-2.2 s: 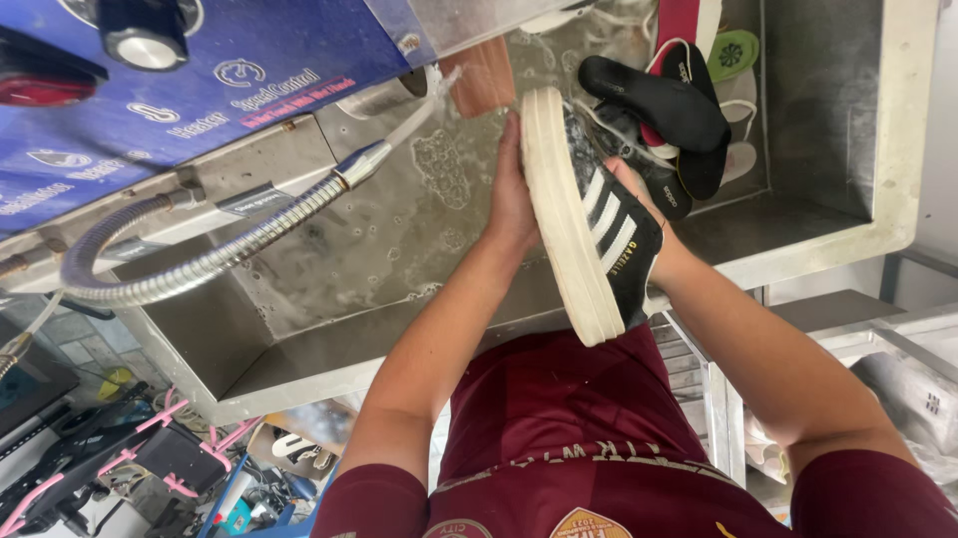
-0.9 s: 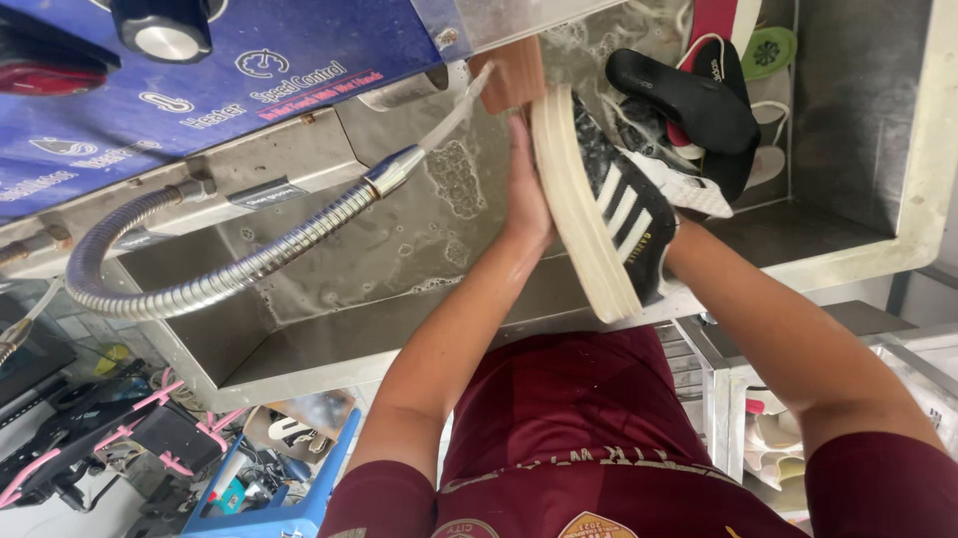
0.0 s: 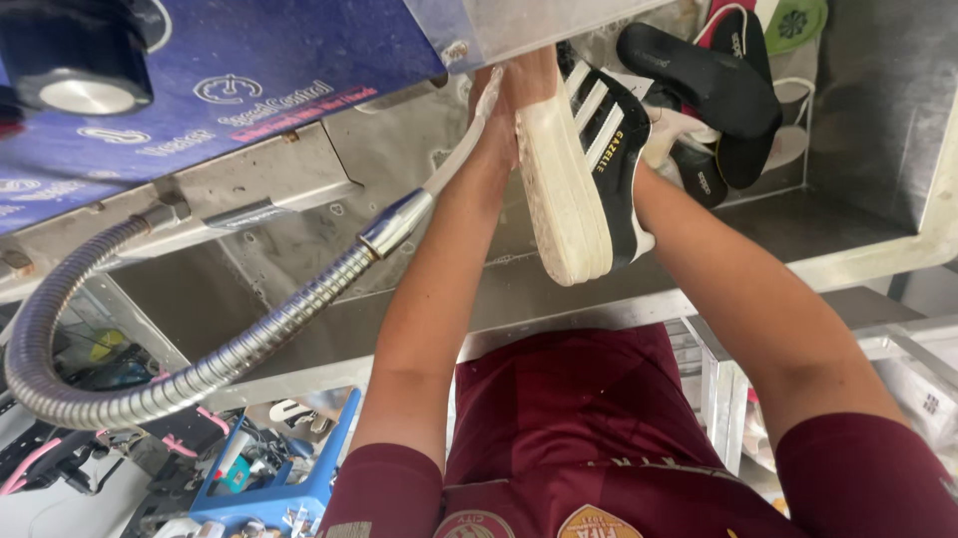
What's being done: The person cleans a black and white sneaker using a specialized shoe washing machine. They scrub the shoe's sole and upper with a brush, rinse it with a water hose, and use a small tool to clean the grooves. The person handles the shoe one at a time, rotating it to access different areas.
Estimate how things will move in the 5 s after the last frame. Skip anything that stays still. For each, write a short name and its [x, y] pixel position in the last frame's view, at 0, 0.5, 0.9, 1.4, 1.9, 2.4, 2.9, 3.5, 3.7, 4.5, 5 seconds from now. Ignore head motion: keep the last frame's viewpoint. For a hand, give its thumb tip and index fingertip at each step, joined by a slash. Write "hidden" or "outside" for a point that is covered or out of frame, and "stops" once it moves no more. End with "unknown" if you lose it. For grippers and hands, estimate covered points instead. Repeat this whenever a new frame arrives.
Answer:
black and white sneaker: [584, 161] [593, 198] [552, 137] [577, 182] [578, 212] [561, 171] [595, 200] [627, 196] [618, 173] [559, 106] [576, 139]
left hand: [504, 41]/[530, 49] [506, 88]/[512, 62] [474, 10]/[493, 6] [492, 64]/[521, 54] [484, 107]/[511, 93] [479, 55]/[495, 31] [502, 122]/[552, 103] [516, 118]/[546, 105] [506, 98]/[533, 85] [463, 29]/[481, 4] [490, 71]/[513, 55]
right hand: [552, 158]/[537, 124] [562, 185]/[548, 154] [531, 113]/[518, 79] [545, 155]/[532, 127] [552, 192]/[540, 166] [535, 131]/[525, 105] [561, 206]/[548, 187] [737, 259]/[708, 229] [683, 265]/[720, 229] [591, 102]/[624, 113] [626, 166]/[645, 186]

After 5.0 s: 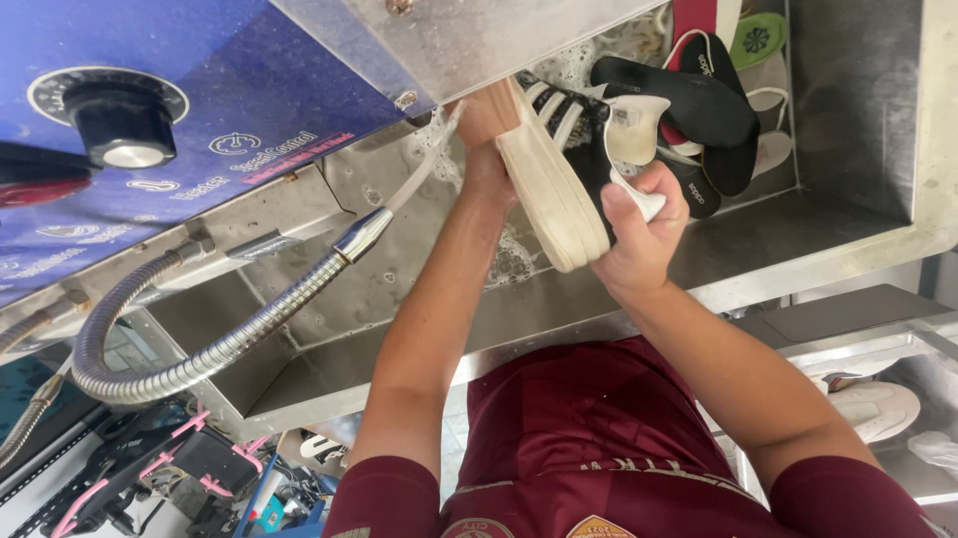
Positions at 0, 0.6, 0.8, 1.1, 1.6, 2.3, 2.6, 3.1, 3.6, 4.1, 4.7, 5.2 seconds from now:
black and white sneaker: [566, 161] [542, 123] [579, 65] [585, 126] [545, 151] [540, 194] [537, 204] [547, 221] [550, 227] [547, 219] [546, 208] [546, 211]
left hand: [483, 105]/[504, 89] [489, 89]/[520, 96] [479, 66]/[519, 73] [569, 152]/[521, 82] [570, 191]/[538, 137] [557, 191]/[513, 139] [550, 189]/[519, 154] [528, 162]/[519, 141] [536, 177]/[515, 155] [534, 174]/[514, 142] [554, 198]/[517, 148] [547, 188]/[523, 145]
right hand: [610, 184]/[631, 201] [581, 78]/[594, 97] [630, 8]/[641, 15] [613, 59]/[633, 82] [554, 164]/[548, 138] [534, 116]/[524, 113] [542, 124]/[533, 123] [539, 96]/[528, 101] [548, 104]/[535, 110] [538, 96]/[529, 102] [546, 125]/[532, 117] [541, 112]/[529, 110]

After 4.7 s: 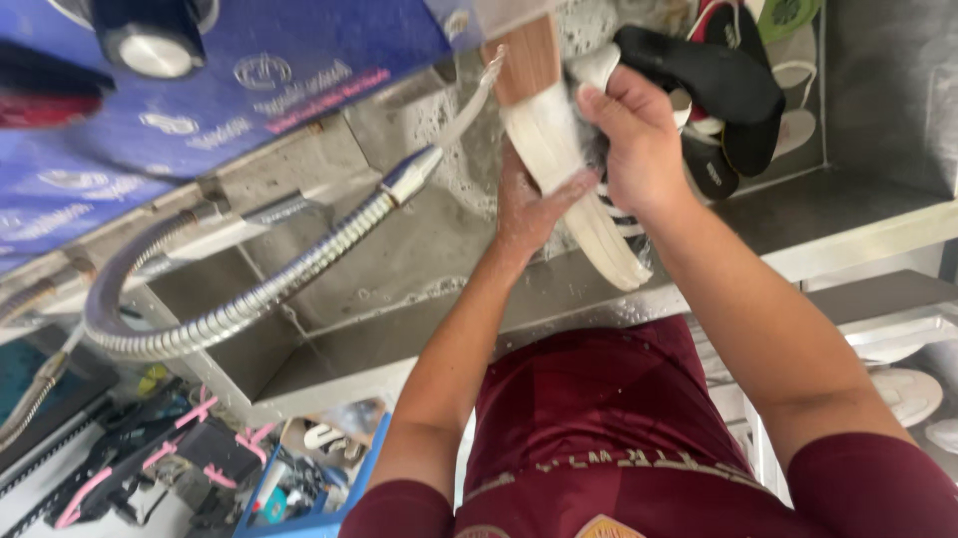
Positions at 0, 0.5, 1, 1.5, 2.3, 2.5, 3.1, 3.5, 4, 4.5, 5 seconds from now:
black and white sneaker: [581, 179] [578, 185] [612, 185] [592, 208] [561, 217] [551, 205] [547, 160] [552, 186] [526, 139] [551, 182] [538, 138]
left hand: [590, 170]/[551, 119] [580, 162]/[553, 119] [611, 236]/[558, 155] [603, 273]/[544, 190] [571, 323]/[516, 305] [548, 302]/[519, 294] [554, 230]/[546, 221] [562, 264]/[537, 265] [539, 179]/[519, 187] [572, 258]/[551, 253] [555, 174]/[531, 132]
right hand: [588, 90]/[573, 82] [580, 79]/[568, 76] [640, 217]/[616, 183] [621, 221]/[616, 206] [632, 123]/[578, 115] [619, 118]/[567, 116] [606, 31]/[564, 40] [592, 61]/[548, 77] [571, 15]/[518, 28] [583, 72]/[548, 80] [559, 7]/outside

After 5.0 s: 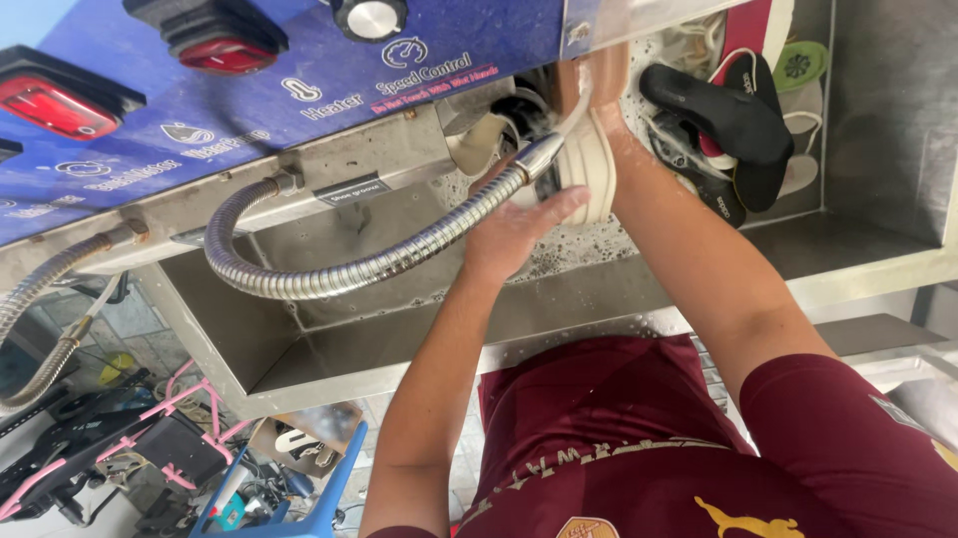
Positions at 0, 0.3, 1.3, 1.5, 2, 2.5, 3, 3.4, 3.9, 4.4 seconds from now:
black and white sneaker: [560, 157] [587, 205] [662, 201] [660, 166] [611, 157] [586, 146] [691, 240] [842, 247] [848, 250] [804, 239]
left hand: [589, 191]/[564, 150] [616, 309]/[594, 261] [541, 111]/[598, 95] [532, 90]/[595, 78] [521, 63]/[573, 66] [504, 52]/[549, 59] [608, 214]/[590, 157] [739, 294]/[671, 188] [724, 298]/[685, 254] [691, 331]/[657, 297]
right hand: [584, 38]/[575, 8] [618, 94]/[575, 84] [676, 299]/[726, 221] [658, 249]/[711, 190] [611, 253]/[654, 202] [584, 227]/[614, 184] [767, 318]/[820, 282] [893, 286]/[839, 198] [865, 261]/[823, 193] [676, 303]/[711, 236]

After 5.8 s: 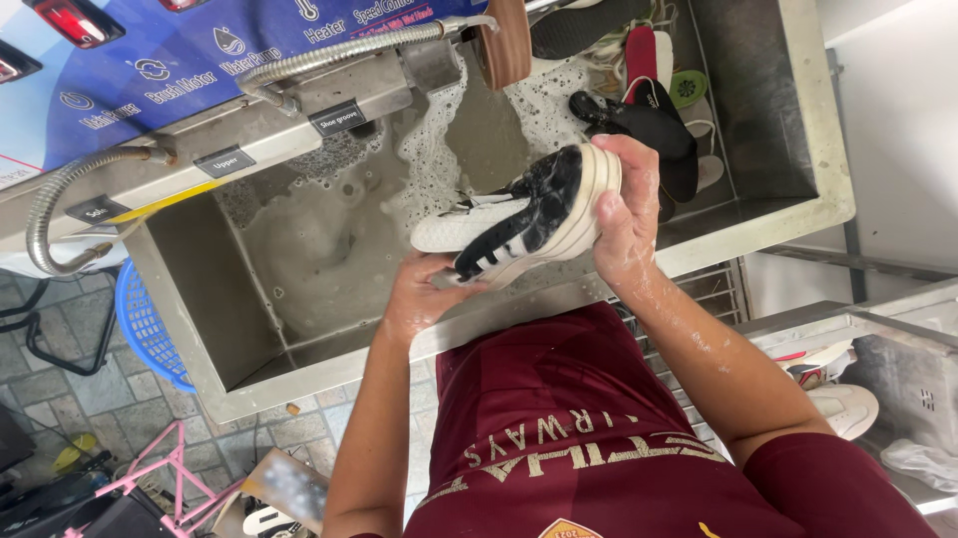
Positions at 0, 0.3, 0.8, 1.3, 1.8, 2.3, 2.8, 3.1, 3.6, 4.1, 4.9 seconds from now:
black and white sneaker: [531, 217] [554, 198] [538, 163] [530, 181] [526, 171] [523, 179] [520, 177] [522, 176] [518, 180] [523, 201] [529, 231]
left hand: [481, 289]/[473, 268] [531, 269]/[528, 250] [539, 195]/[532, 193] [533, 179]/[530, 195] [528, 147]/[518, 146] [519, 167]/[517, 171] [519, 172]/[521, 180] [517, 133]/[518, 145] [512, 149]/[511, 157] [522, 221]/[513, 210] [526, 285]/[508, 228]
right hand: [601, 197]/[607, 143] [558, 226]/[613, 109] [537, 165]/[548, 91] [529, 147]/[537, 117] [527, 121]/[519, 108] [518, 118]/[510, 98] [517, 126]/[522, 91] [509, 102]/[501, 108] [504, 108]/[501, 91] [541, 167]/[534, 111] [598, 189]/[547, 177]

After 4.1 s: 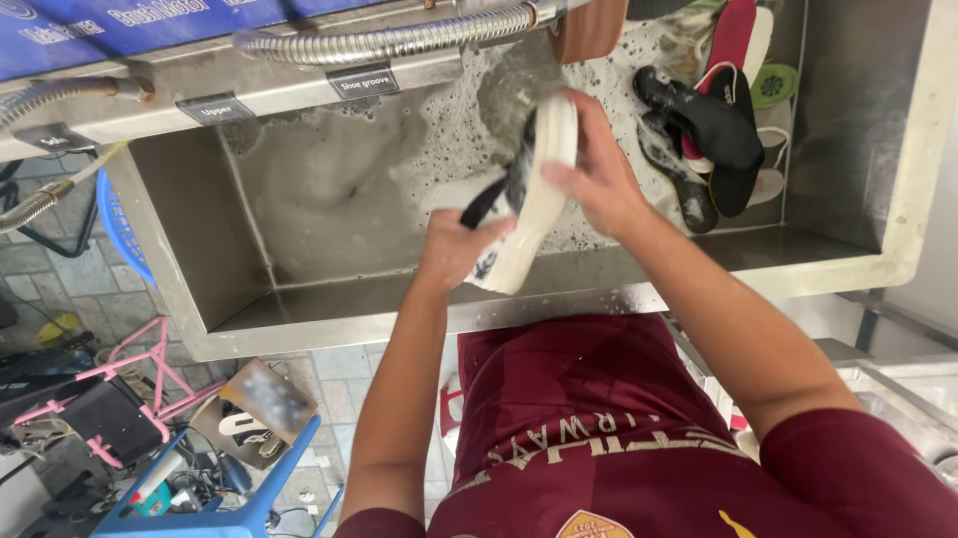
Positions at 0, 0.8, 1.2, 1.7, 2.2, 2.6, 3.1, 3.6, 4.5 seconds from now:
black and white sneaker: [521, 194] [515, 244] [464, 272] [374, 323] [385, 282] [388, 296] [395, 298] stops
small white cleaning brush: hidden hidden hidden hidden hidden [470, 145] [487, 219] [473, 227] [482, 221]
left hand: [515, 216]/[509, 198] [501, 295]/[496, 227] [438, 310]/[440, 257] [365, 321]/[360, 325] [389, 268]/[341, 262] [451, 299]/[379, 262] [450, 298]/[392, 276] [449, 296]/[395, 281] [452, 297]/[402, 281]
right hand: [548, 165]/[557, 93] [603, 228]/[549, 194] [546, 268]/[538, 181] outside unknown

